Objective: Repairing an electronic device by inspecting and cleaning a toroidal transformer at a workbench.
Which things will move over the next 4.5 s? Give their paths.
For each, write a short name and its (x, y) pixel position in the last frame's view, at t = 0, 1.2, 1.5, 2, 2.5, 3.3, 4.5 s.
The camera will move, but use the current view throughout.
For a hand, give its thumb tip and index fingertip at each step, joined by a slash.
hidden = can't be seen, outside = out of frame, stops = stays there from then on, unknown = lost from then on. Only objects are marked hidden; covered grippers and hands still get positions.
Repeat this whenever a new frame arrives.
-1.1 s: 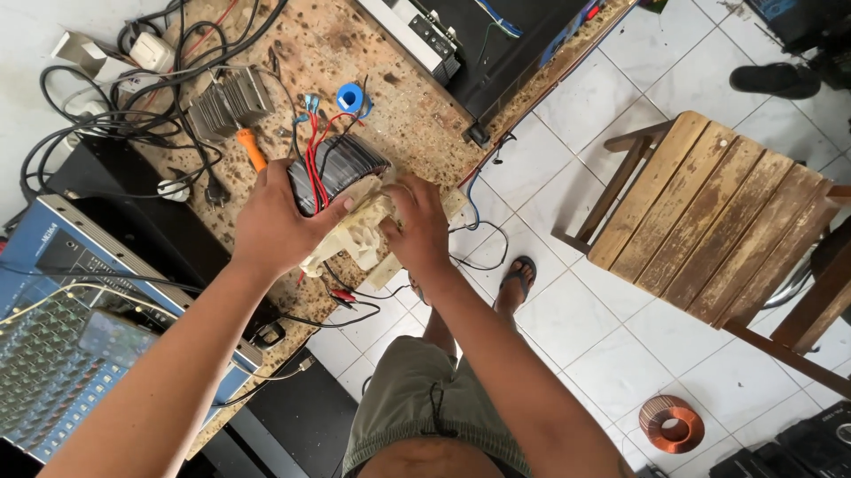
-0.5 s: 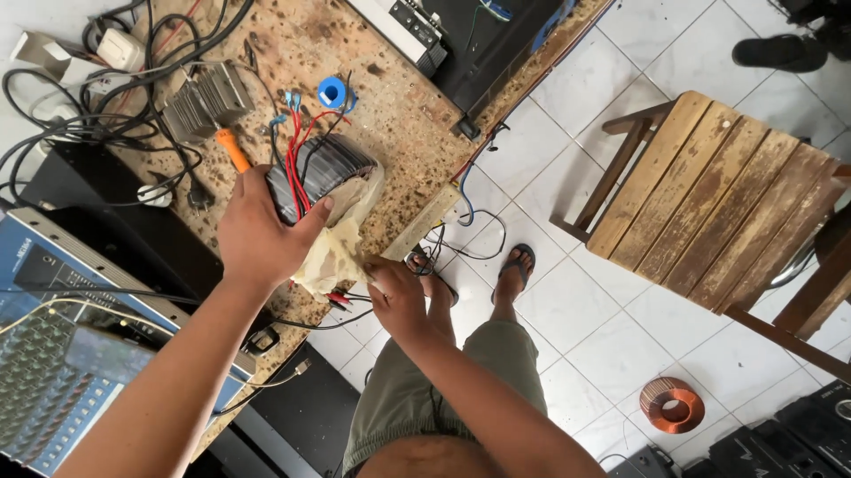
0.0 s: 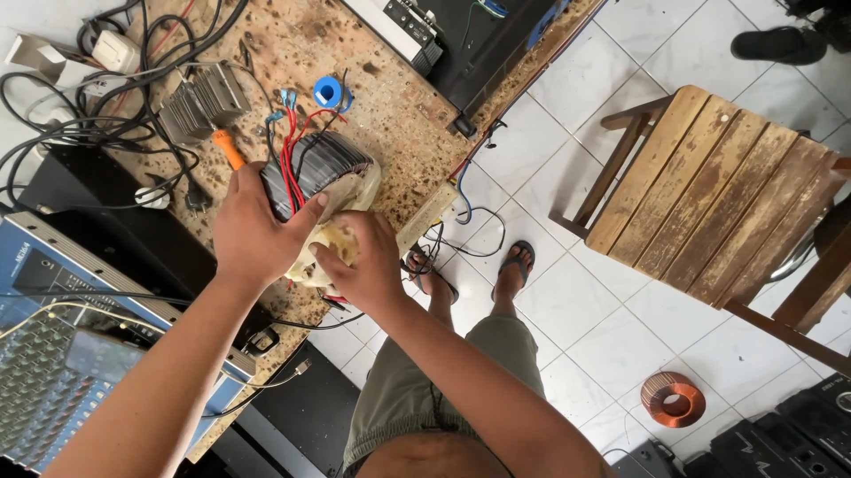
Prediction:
toroidal transformer with red wires: (320, 178) (315, 179) (315, 182) (317, 181) (312, 185) (287, 186) (313, 217)
crumpled beige masking tape: (327, 247) (350, 229) (349, 229) (353, 229) (391, 222) (421, 209) (458, 276)
left hand: (326, 204)/(269, 176) (310, 211)/(265, 171) (313, 209)/(265, 169) (315, 209)/(267, 168) (315, 215)/(267, 170) (272, 217)/(242, 168) (286, 268)/(272, 192)
right hand: (318, 244)/(335, 220) (346, 281)/(356, 289) (375, 274)/(381, 261) (332, 250)/(344, 275) (420, 258)/(433, 271) (467, 235)/(466, 229) (490, 243)/(499, 246)

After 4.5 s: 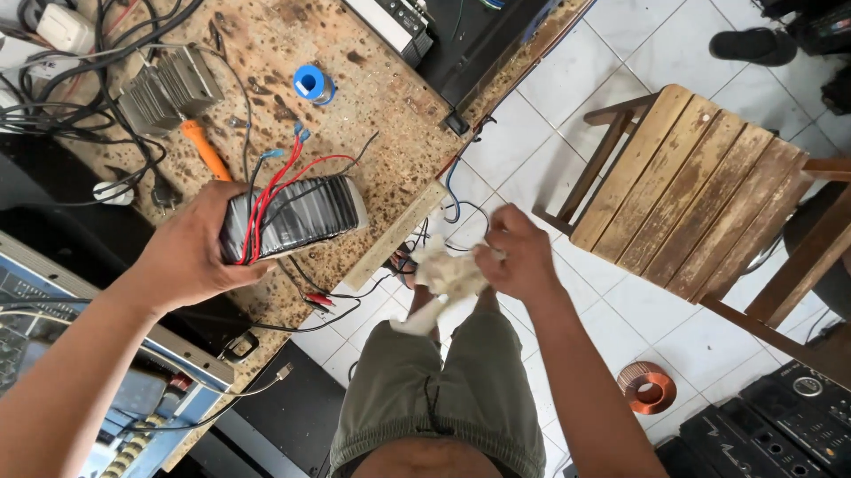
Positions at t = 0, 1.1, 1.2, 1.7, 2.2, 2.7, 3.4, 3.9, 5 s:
toroidal transformer with red wires: (293, 216) (288, 213) (287, 211) (288, 210) (290, 212) (293, 209) (292, 207) (290, 221) (209, 270)
crumpled beige masking tape: (447, 278) (377, 266) (378, 265) (380, 265) (398, 254) (416, 300) (406, 378) (472, 326) (352, 316)
left hand: (264, 271)/(247, 189) (273, 261)/(243, 188) (272, 264)/(242, 189) (274, 264)/(242, 189) (275, 265)/(241, 191) (279, 263)/(242, 189) (277, 254)/(232, 191) (273, 226)/(247, 186) (311, 398)/(269, 340)
right hand: (479, 243)/(489, 247) (352, 169)/(344, 162) (349, 170)/(341, 161) (353, 170)/(343, 164) (349, 168)/(348, 168) (405, 227)/(409, 230) (364, 298)/(371, 300) (488, 258)/(487, 259) (463, 255)/(456, 273)

